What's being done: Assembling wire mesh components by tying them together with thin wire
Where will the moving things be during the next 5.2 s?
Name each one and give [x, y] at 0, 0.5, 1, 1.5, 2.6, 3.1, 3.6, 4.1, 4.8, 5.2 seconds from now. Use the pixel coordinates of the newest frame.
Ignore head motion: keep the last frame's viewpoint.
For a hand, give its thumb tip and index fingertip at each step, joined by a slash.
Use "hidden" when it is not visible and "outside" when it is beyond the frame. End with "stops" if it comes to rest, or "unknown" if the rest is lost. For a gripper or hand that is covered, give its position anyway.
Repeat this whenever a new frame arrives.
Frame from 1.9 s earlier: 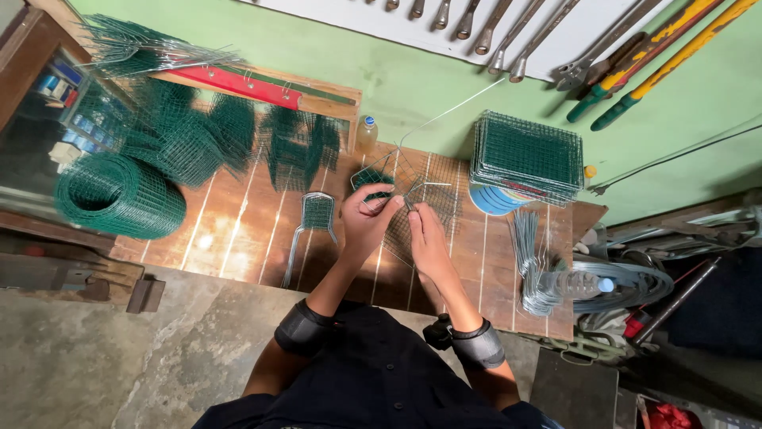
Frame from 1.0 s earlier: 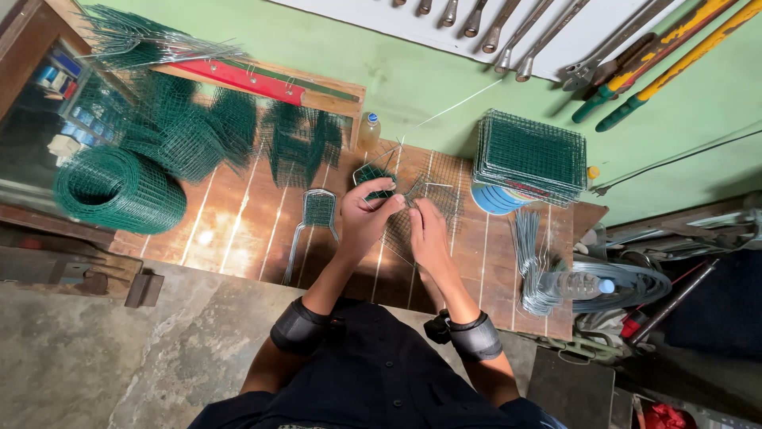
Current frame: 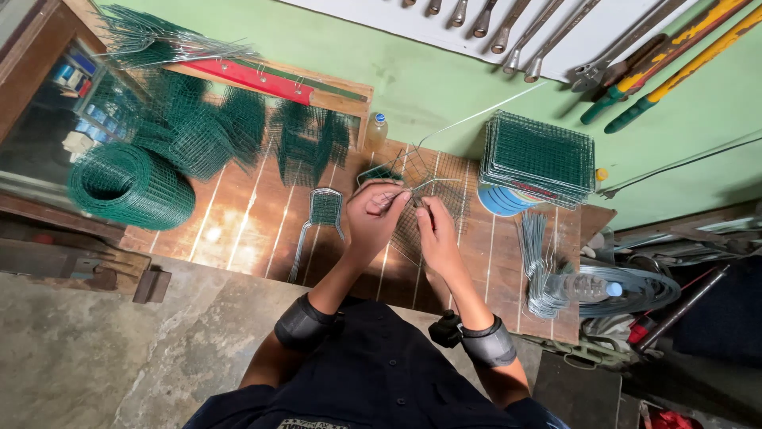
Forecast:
bent wire frame with mesh piece: [414, 174] [409, 176] [420, 175] [421, 176] [416, 174] [377, 149] [386, 145] [409, 160] [421, 173] [420, 169]
small red-handled pliers: [423, 207] [418, 210] [434, 211] [432, 211] [435, 209] [414, 236] [408, 239] stops
left hand: [405, 196]/[400, 187] [403, 199]/[400, 192] [411, 208]/[406, 186] [407, 208]/[406, 181] [404, 205]/[401, 178] [380, 185]/[369, 170] [384, 175]/[387, 165] [362, 177]/[353, 162] [398, 202]/[410, 181] [399, 204]/[399, 144]
right hand: [420, 210]/[420, 202] [415, 212]/[409, 208] [427, 212]/[426, 206] [425, 213]/[424, 202] [426, 207]/[430, 196] [407, 242]/[413, 229] [402, 179]/[396, 171] [423, 163]/[436, 153] [444, 161]/[463, 143] [456, 155]/[487, 129]

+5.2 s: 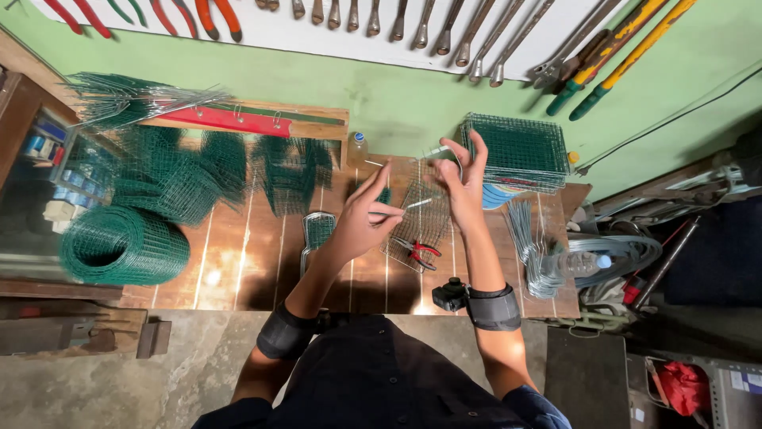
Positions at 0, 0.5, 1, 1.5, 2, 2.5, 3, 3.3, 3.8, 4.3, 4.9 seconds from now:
bent wire frame with mesh piece: [412, 181] [393, 173] [390, 178] [386, 177] [386, 179] [392, 176] [401, 172] [398, 165] [396, 170] [408, 167] [410, 170]
small red-handled pliers: [419, 250] [419, 250] [419, 250] [419, 250] [419, 250] [419, 250] [419, 250] [414, 254] [416, 248] [435, 222] [438, 225]
left hand: [398, 217]/[389, 161] [378, 215]/[348, 156] [371, 222]/[348, 159] [370, 220]/[341, 162] [368, 220]/[345, 165] [378, 221]/[350, 164] [391, 215]/[357, 163] [392, 213]/[355, 166] [389, 211]/[354, 165] [401, 209]/[364, 157] [401, 211]/[365, 162]
right hand: [444, 163]/[468, 134] [388, 214]/[404, 183] [384, 214]/[397, 186] [385, 211]/[400, 200] [383, 214]/[405, 195] [388, 212]/[410, 201] [401, 257]/[412, 237] [407, 268]/[410, 244] [415, 259]/[413, 239] [411, 222]/[408, 224] [411, 220]/[410, 212]

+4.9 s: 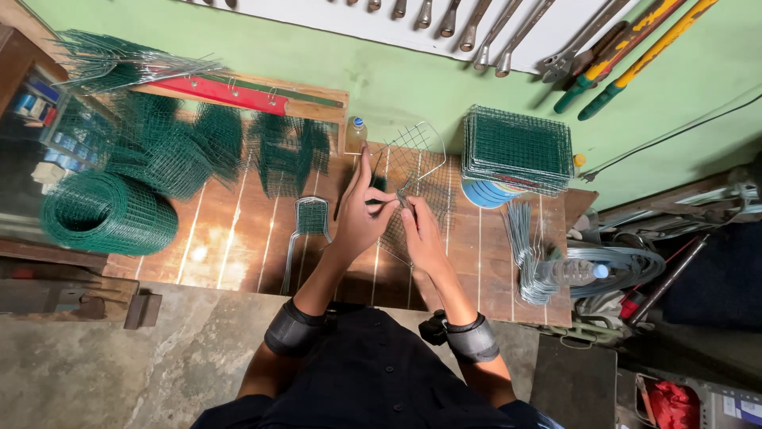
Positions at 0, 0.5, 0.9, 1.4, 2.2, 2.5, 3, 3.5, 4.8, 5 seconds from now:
bent wire frame with mesh piece: [407, 158] [407, 159] [413, 172] [413, 182] [397, 166] [397, 166] [398, 169] [400, 168] [410, 166] [407, 167]
small red-handled pliers: [407, 209] [406, 209] [412, 214] [420, 203] [394, 211] [393, 214] [395, 215] [397, 215] [410, 216] [407, 217]
left hand: [395, 200]/[361, 146] [393, 200]/[361, 149] [398, 218]/[369, 156] [394, 221]/[378, 162] [386, 192]/[375, 164] [382, 193]/[376, 165] [384, 191]/[378, 167] [384, 192]/[376, 162] [394, 214]/[362, 149] [386, 217]/[362, 153]
right hand: [405, 210]/[404, 202] [404, 210]/[403, 203] [410, 216]/[411, 204] [412, 212]/[415, 197] [396, 213]/[389, 219] [397, 212]/[389, 220] [396, 213]/[390, 221] [397, 214]/[389, 221] [406, 217]/[406, 204] [405, 218]/[406, 205]

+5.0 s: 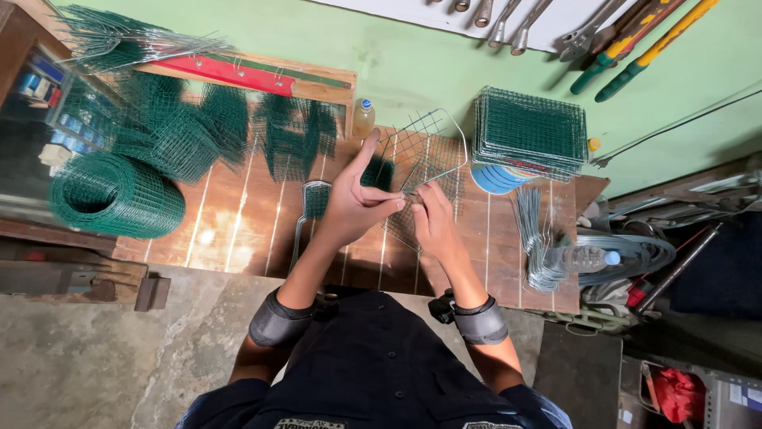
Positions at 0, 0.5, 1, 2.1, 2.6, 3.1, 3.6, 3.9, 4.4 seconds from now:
bent wire frame with mesh piece: [419, 150] [387, 142] [362, 148] [376, 163] [374, 164] [369, 158] [379, 143] stops
small red-handled pliers: [419, 201] [398, 194] [418, 208] [413, 227] stops
left hand: [397, 202]/[372, 135] [366, 190]/[333, 127] [353, 186]/[315, 127] [367, 193]/[356, 129] [366, 194]/[356, 144] [355, 178]/[349, 158] [355, 180]/[349, 178] [356, 166]/[350, 161] [355, 162]/[344, 160]
right hand: [416, 204]/[417, 190] [393, 195]/[395, 182] [409, 211]/[420, 204] [395, 169]/[391, 159] [408, 159]/[394, 158] [401, 159]/[387, 156] [406, 157]/[400, 148] [394, 164]/[396, 153] [388, 165]/[391, 154]

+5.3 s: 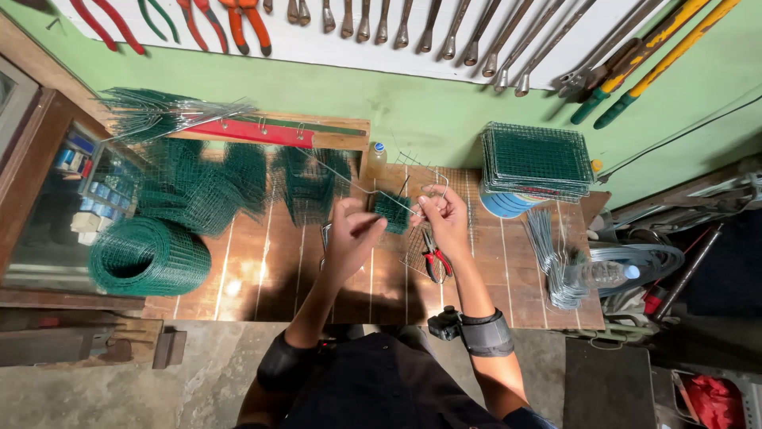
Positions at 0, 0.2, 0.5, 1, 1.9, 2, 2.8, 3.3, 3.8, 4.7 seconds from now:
bent wire frame with mesh piece: [405, 185] [408, 192] [410, 202] [432, 201] [425, 195] [423, 195] [416, 195] [412, 197] [426, 206] [422, 204]
small red-handled pliers: [435, 256] [435, 256] [435, 256] [435, 256] [431, 259] [429, 260] [440, 237] [436, 230] [450, 235] [438, 235]
left hand: [381, 224]/[363, 204] [377, 217]/[362, 203] [400, 222]/[408, 199] [430, 225]/[429, 193] [429, 219]/[428, 212] [427, 222]/[426, 214] [423, 219]/[418, 215] [418, 219]/[412, 214] [424, 232]/[419, 222] [426, 221]/[412, 235]
right hand: [422, 200]/[423, 190] [427, 203]/[426, 191] [432, 205]/[425, 195] [440, 225]/[449, 197] [419, 274]/[432, 254] [422, 277]/[431, 254] [439, 239]/[436, 233] [436, 232]/[434, 227] [443, 239]/[444, 228] [432, 239]/[431, 240]

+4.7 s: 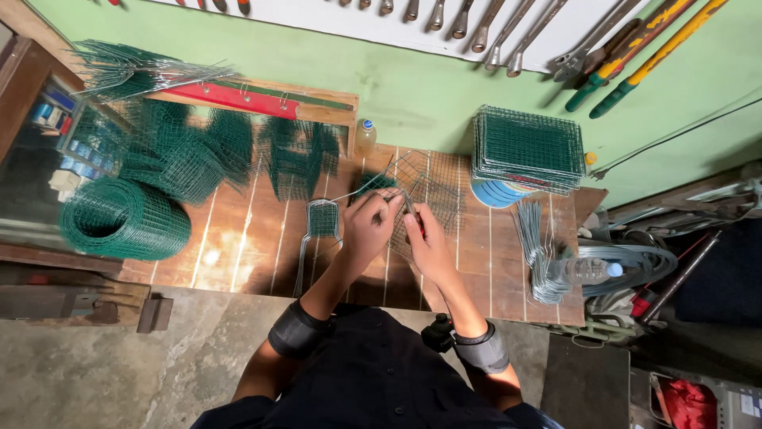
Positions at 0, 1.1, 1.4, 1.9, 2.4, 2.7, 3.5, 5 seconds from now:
bent wire frame with mesh piece: [396, 180] [409, 180] [411, 181] [412, 177] [416, 182] [417, 183] [415, 188] [388, 187]
small red-handled pliers: [413, 214] [431, 218] [432, 219] [431, 218] [431, 222] [431, 223] [430, 219] [411, 238]
left hand: [399, 198]/[384, 212] [407, 214]/[385, 217] [408, 216]/[384, 215] [406, 215]/[383, 214] [405, 214]/[386, 211] [405, 217]/[387, 212] [404, 212]/[392, 208] [395, 212]/[385, 192]
right hand: [407, 218]/[407, 219] [423, 221]/[425, 207] [425, 225]/[425, 215] [425, 222]/[425, 211] [426, 228]/[428, 221] [427, 228]/[429, 222] [422, 221]/[424, 213] [413, 195]/[411, 185]

